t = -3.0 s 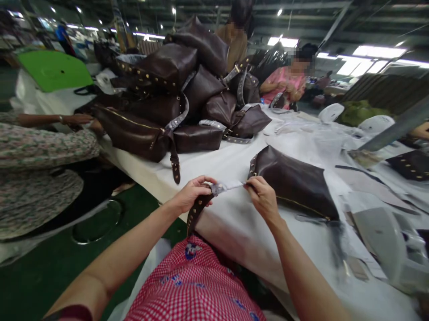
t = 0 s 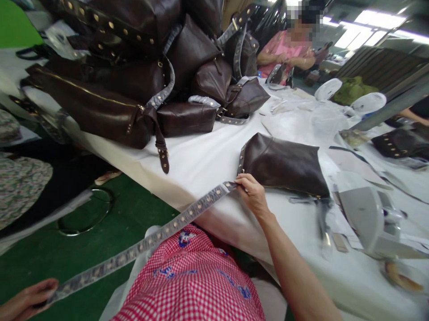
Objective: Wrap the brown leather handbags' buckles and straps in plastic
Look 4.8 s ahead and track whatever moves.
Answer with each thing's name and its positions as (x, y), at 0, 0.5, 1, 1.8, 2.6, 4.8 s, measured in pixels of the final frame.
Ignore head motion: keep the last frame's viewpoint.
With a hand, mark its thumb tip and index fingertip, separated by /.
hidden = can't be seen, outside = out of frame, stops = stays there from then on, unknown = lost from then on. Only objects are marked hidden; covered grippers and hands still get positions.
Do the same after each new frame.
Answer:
brown leather handbag with studded strap: (283, 165) (280, 168) (282, 166) (284, 171) (282, 171) (299, 180)
clear plastic strap sleeve: (144, 245) (144, 245) (187, 224) (219, 221) (229, 217) (199, 218)
yellow-handled scissors: hidden hidden hidden hidden outside (361, 309)
right hand: (237, 184)/(234, 184) (236, 192)/(234, 192) (239, 190)/(236, 191) (249, 219)/(245, 218) (240, 222)/(238, 221) (339, 314)/(299, 277)

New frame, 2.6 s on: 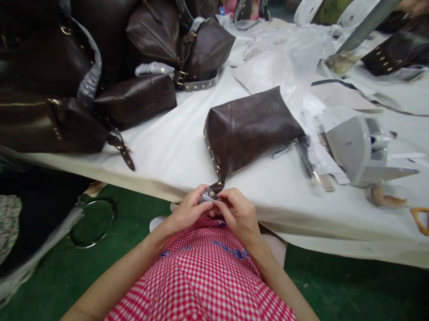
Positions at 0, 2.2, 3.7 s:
brown leather handbag with studded strap: (251, 132) (264, 139) (253, 140)
clear plastic strap sleeve: (206, 198) (161, 215) (162, 207)
yellow-handled scissors: (422, 220) (342, 260) (253, 222)
left hand: (214, 204)/(216, 195) (209, 198)/(207, 200) (206, 209)/(217, 206)
right hand: (217, 201)/(214, 200) (317, 262)/(281, 235) (252, 235)/(236, 222)

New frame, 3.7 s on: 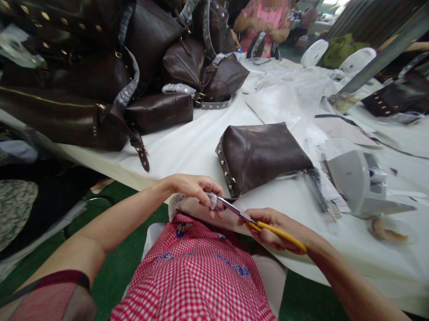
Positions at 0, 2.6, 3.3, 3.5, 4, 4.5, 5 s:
brown leather handbag with studded strap: (261, 157) (266, 163) (263, 161) (263, 160) (265, 158) (271, 153) (250, 158)
clear plastic strap sleeve: (176, 205) (184, 233) (212, 227) (212, 226) (216, 223) (209, 206) (186, 205)
yellow-handled scissors: (258, 225) (424, 270) stops
left hand: (214, 212)/(224, 211) (220, 230)/(225, 224) (217, 237)/(225, 223) (220, 239)/(224, 224) (219, 240)/(225, 220) (202, 210)/(210, 212) (164, 220)/(178, 221)
right hand: (255, 241)/(239, 230) (344, 242)/(337, 238) (227, 229)/(220, 229) (229, 228)/(221, 230) (238, 213)/(234, 216) (229, 193)/(225, 196) (214, 176)/(206, 185)

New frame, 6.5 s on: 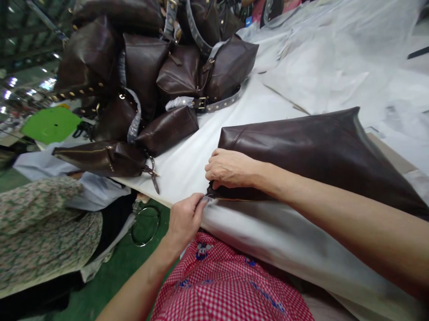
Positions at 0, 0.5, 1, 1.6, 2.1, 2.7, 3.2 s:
brown leather handbag with studded strap: (312, 156) (322, 167) (309, 175) (291, 192) (294, 192) (277, 189) (271, 191)
clear plastic strap sleeve: (203, 202) (213, 199) (199, 220) (178, 257) (185, 268) (196, 275) hidden
left hand: (204, 201)/(207, 200) (210, 196)/(212, 195) (204, 224)/(202, 220) (191, 244)/(196, 240) (199, 255)/(206, 260) (224, 226)/(230, 227) unknown
right hand: (214, 188)/(217, 182) (213, 206)/(202, 185) (212, 197)/(217, 196) (224, 210)/(218, 209) (239, 204)/(246, 209) (236, 211)/(231, 217) (224, 205)/(218, 206)

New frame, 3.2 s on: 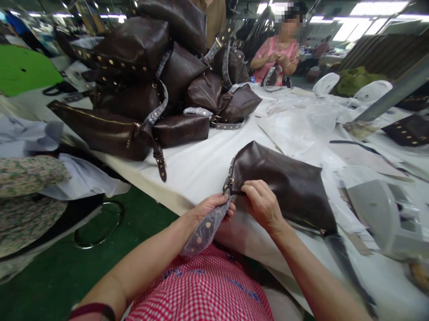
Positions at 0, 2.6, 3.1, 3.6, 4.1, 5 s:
brown leather handbag with studded strap: (283, 185) (261, 175) (289, 187) (287, 185) (288, 185) (282, 171)
clear plastic strap sleeve: hidden (220, 211) (218, 215) (221, 203) (215, 194) (232, 203)
right hand: (245, 193)/(239, 194) (215, 193)/(214, 201) (221, 187)/(218, 189) (213, 189)/(217, 196) (226, 158)/(215, 174) (250, 243)/(238, 242)

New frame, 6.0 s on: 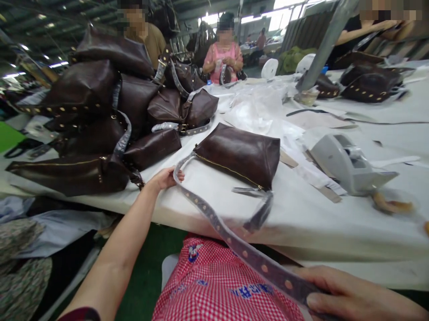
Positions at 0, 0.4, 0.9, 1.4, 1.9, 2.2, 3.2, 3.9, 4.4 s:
brown leather handbag with studded strap: (239, 155) (245, 157) (248, 153) (249, 153) (240, 151) (233, 150) stops
clear plastic strap sleeve: (218, 225) (201, 207) (192, 202) (181, 210) (171, 222) (173, 223) (177, 225) (186, 221) (185, 219)
left hand: (176, 167)/(181, 169) (255, 258)/(256, 252) (238, 243)/(223, 246) (251, 250)/(249, 247) (242, 226)/(235, 233) (249, 219)/(246, 224) (236, 200)/(237, 199) (248, 193)/(243, 199) (247, 194)/(244, 198)
right hand: (301, 300)/(285, 295) (284, 284)/(280, 281) (296, 261)/(285, 265) (288, 253)/(277, 259) (278, 219)/(267, 199) (267, 199)/(258, 185) (256, 199)/(251, 191) (255, 186)/(251, 194) (248, 189)/(250, 193)

